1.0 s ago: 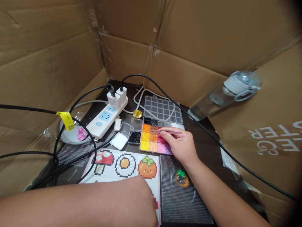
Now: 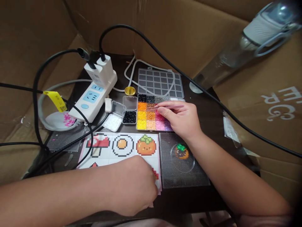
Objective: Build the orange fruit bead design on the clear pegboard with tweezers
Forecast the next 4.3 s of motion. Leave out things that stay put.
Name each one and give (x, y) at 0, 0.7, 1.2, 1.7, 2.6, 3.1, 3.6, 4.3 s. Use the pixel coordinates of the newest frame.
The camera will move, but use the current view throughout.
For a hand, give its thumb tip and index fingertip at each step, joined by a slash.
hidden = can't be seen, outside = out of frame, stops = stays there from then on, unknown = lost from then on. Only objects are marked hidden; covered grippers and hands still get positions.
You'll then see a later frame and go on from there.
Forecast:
pink tweezers: (161, 108) (165, 101) (159, 103) (158, 103) (157, 104) (158, 103) (162, 101) (188, 124)
left hand: (150, 205)/(143, 197) (144, 198)/(138, 198) (143, 182)/(140, 188) (150, 185)/(148, 184) (140, 185)/(136, 191) (133, 185)/(131, 191) (138, 182)/(135, 188) (150, 203)/(142, 194)
right hand: (157, 108)/(156, 106) (162, 100)/(160, 100) (155, 104)/(153, 104) (154, 104)/(152, 104) (153, 105)/(151, 105) (154, 104)/(152, 105) (158, 101)/(156, 102) (194, 121)/(190, 121)

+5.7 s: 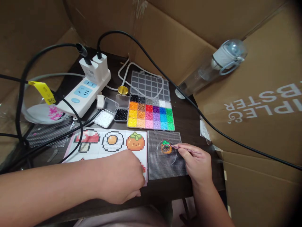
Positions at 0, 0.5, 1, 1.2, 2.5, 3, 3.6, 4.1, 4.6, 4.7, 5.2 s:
pink tweezers: (179, 148) (179, 147) (181, 148) (182, 149) (179, 148) (179, 149) (180, 149) (183, 149) (180, 149) (180, 149) (193, 145)
right hand: (178, 147)/(177, 146) (178, 147)/(176, 146) (177, 147)/(176, 146) (177, 147)/(176, 146) (176, 147)/(174, 147) (176, 147)/(174, 146) (176, 148)/(174, 147) (178, 147)/(176, 147) (177, 148)/(176, 147) (178, 148)/(176, 146) (192, 143)/(187, 141)

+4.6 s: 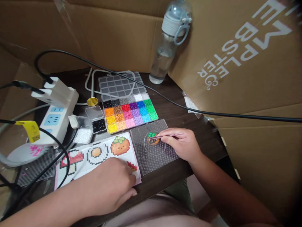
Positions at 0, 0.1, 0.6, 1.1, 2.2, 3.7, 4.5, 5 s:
pink tweezers: (163, 137) (163, 137) (174, 128) (187, 127) (191, 139) (156, 152) (156, 152) (165, 149)
clear pegboard with orange fruit bead design: (153, 144) (153, 144) (153, 144) (153, 144) (158, 145) (125, 160) (127, 158) (134, 154)
pixel-art pattern sheet: (96, 163) (96, 163) (96, 163) (96, 163) (96, 163) (101, 172) (103, 167) (113, 160)
left hand: (135, 190)/(128, 193) (135, 191)/(126, 193) (134, 187)/(124, 190) (151, 186)/(148, 173) (155, 190)/(152, 176) (111, 214)/(111, 199) (112, 200)/(111, 190) (120, 190)/(120, 179)
right hand: (160, 137)/(158, 136) (161, 136)/(159, 136) (171, 127)/(168, 127) (187, 130)/(184, 123) (178, 148)/(177, 136) (146, 165)/(143, 149) (147, 165)/(143, 147) (154, 162)/(152, 144)

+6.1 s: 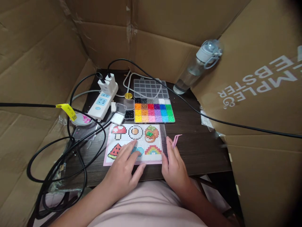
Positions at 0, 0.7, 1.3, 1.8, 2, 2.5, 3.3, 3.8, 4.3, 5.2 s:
pink tweezers: (175, 142) (193, 123) (172, 109) (156, 109) (154, 112) (152, 115) (154, 114) (163, 132) (161, 137) (161, 138)
left hand: (141, 163)/(141, 155) (135, 156)/(137, 151) (138, 125)/(138, 131) (135, 125)/(136, 131) (135, 125)/(136, 130) (136, 125)/(136, 131) (136, 126)/(137, 131) (137, 128)/(137, 132) stops
right hand: (164, 153)/(168, 137) (177, 138)/(186, 115) (167, 122)/(165, 113) (160, 116)/(154, 105) (155, 118)/(149, 112) (151, 115)/(147, 115) (152, 113)/(148, 114) (162, 131)/(156, 132) (157, 138)/(153, 138) (157, 138)/(152, 138)

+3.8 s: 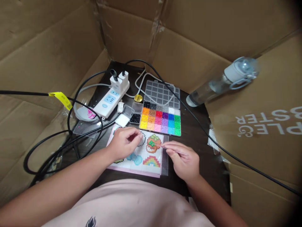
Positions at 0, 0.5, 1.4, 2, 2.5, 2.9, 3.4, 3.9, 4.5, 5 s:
pink tweezers: (169, 148) (164, 152) (164, 153) (164, 151) (172, 126) (163, 117) (155, 113) (154, 114) (156, 114) (168, 138)
right hand: (167, 146)/(161, 147) (160, 151)/(156, 151) (159, 151)/(155, 151) (160, 150)/(155, 150) (171, 125)/(166, 123) (165, 114)/(162, 115) (156, 112)/(152, 113) (155, 113)/(151, 113) (157, 112)/(154, 112) (169, 136)/(165, 135)

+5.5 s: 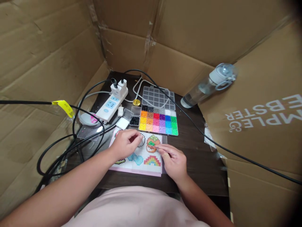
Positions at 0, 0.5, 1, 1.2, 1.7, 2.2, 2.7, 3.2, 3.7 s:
left hand: (141, 136)/(140, 141) (142, 136)/(140, 142) (141, 136)/(140, 142) (141, 136)/(140, 142) (142, 143)/(145, 147) (139, 147)/(148, 146) stops

